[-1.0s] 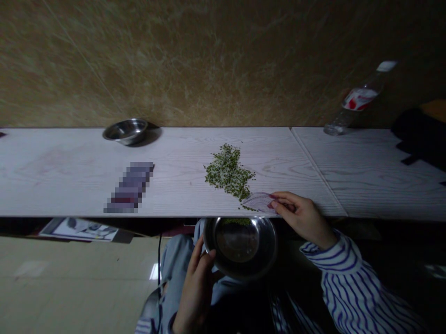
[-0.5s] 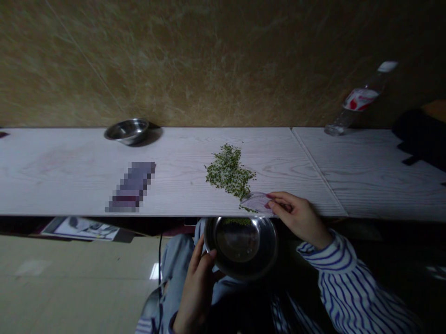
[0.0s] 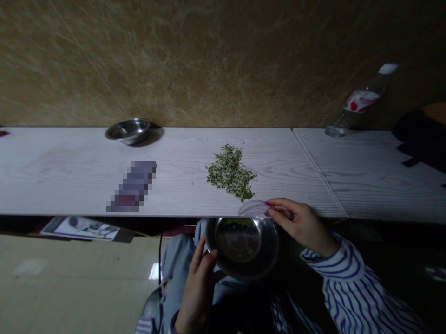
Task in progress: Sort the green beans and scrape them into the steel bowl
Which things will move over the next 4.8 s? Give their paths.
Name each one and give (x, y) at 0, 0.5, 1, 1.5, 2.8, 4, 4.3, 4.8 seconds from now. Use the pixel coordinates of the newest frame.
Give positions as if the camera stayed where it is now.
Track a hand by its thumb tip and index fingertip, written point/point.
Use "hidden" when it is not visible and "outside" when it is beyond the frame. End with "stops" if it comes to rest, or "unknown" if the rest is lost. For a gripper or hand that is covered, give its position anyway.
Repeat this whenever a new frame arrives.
clear plastic protractor: (255, 209) (261, 200) (264, 188) (260, 200) (268, 202) (265, 205) stops
right hand: (268, 210)/(263, 204) (269, 201)/(265, 195) (273, 189)/(272, 185) (269, 200)/(267, 195) (280, 204)/(277, 198) (276, 207)/(272, 201) stops

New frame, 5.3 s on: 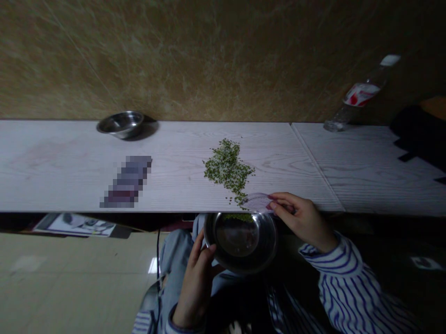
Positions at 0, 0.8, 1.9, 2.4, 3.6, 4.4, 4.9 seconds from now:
large steel bowl: (240, 240) (240, 241) (238, 241) (236, 240) (236, 240) (233, 240) (227, 242)
clear plastic protractor: (259, 202) (260, 199) (254, 201) (259, 196) (256, 193) (248, 193) (236, 192)
left hand: (214, 242)/(205, 225) (213, 241)/(204, 224) (211, 242)/(203, 225) (209, 241)/(202, 224) (208, 241)/(200, 224) (206, 241)/(199, 225) (200, 246)/(194, 228)
right hand: (270, 204)/(265, 198) (270, 201)/(266, 195) (266, 202)/(261, 195) (268, 198)/(265, 192) (265, 195)/(262, 189) (258, 195)/(254, 189) (248, 194)/(243, 187)

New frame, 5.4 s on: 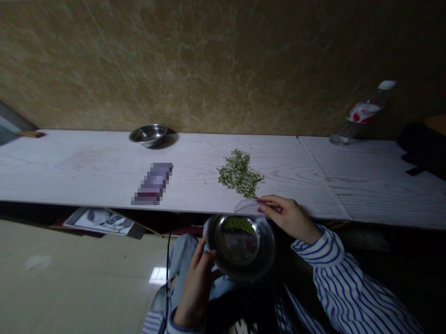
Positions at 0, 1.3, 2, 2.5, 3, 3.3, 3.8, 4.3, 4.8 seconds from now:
large steel bowl: (240, 245) hidden hidden (253, 244) (250, 241) (250, 241) stops
clear plastic protractor: (249, 207) (282, 197) (249, 186) (245, 175) (258, 165) (258, 167) (266, 168) (263, 174) (262, 181)
right hand: (261, 207)/(255, 202) (292, 196)/(288, 192) (258, 182)/(251, 180) (254, 170)/(248, 168) (264, 164)/(262, 162) (264, 167)/(262, 165) (272, 169)/(273, 166) (269, 175)/(269, 172) (267, 181)/(267, 178)

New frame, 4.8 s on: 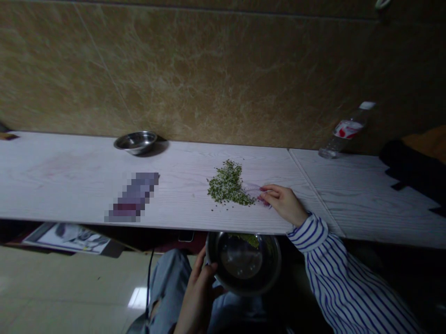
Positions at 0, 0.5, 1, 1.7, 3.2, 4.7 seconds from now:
clear plastic protractor: (253, 194) (252, 197) (257, 202) (260, 210) (264, 217) (259, 216)
right hand: (259, 194)/(258, 191) (257, 197)/(257, 194) (263, 202)/(262, 198) (265, 210)/(264, 205) (271, 217)/(271, 212) (266, 215)/(265, 210)

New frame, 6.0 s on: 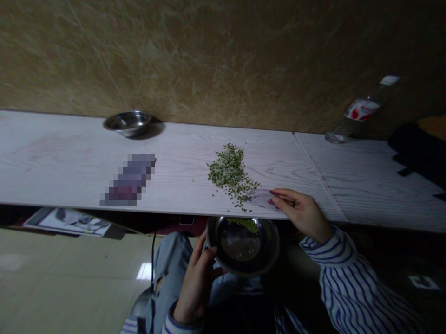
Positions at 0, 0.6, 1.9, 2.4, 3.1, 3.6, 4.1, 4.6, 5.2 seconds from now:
large steel bowl: (243, 244) (241, 244) (234, 244) (233, 244) (233, 244) (233, 244) (233, 244) (236, 243) (238, 243)
clear plastic protractor: (261, 199) (252, 200) (250, 192) (243, 191) (240, 192) (240, 189) (243, 191) (245, 197) (242, 208)
left hand: (215, 245)/(207, 227) (213, 245)/(206, 227) (206, 245)/(201, 227) (204, 244)/(200, 227) (203, 244)/(201, 228) (203, 244)/(201, 228) (204, 245)/(201, 228) (207, 244)/(203, 227) (211, 246)/(207, 227)
right hand: (269, 198)/(267, 194) (263, 200)/(260, 195) (259, 194)/(257, 189) (253, 191)/(250, 186) (250, 192)/(246, 187) (249, 189)/(245, 184) (253, 194)/(248, 188) (256, 199)/(253, 192) (255, 211)/(251, 203)

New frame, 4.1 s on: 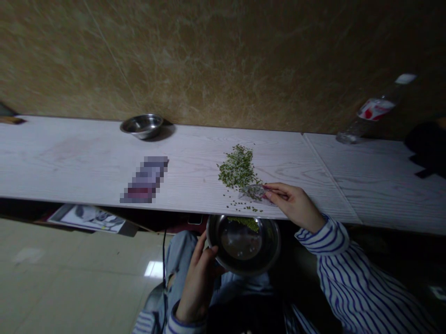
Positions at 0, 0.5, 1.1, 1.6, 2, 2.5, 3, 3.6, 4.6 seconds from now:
large steel bowl: (244, 243) (247, 242) (249, 243) (241, 241) (237, 240) (234, 240) (224, 239) (227, 239) (247, 261)
clear plastic protractor: (254, 191) (255, 197) (252, 207) (251, 196) (246, 201) (246, 190) (235, 188) (232, 206) (288, 195)
left hand: (216, 243)/(212, 227) (219, 242)/(213, 226) (223, 244)/(217, 226) (215, 243)/(209, 225) (210, 243)/(206, 225) (208, 243)/(203, 225) (197, 242)/(192, 224) (198, 242)/(196, 225) (216, 263)/(212, 242)
right hand: (263, 194)/(259, 188) (267, 199)/(263, 193) (266, 211)/(261, 204) (261, 199)/(258, 192) (257, 202)/(253, 195) (255, 192)/(252, 187) (246, 189)/(241, 183) (244, 201)/(238, 196) (300, 197)/(296, 188)

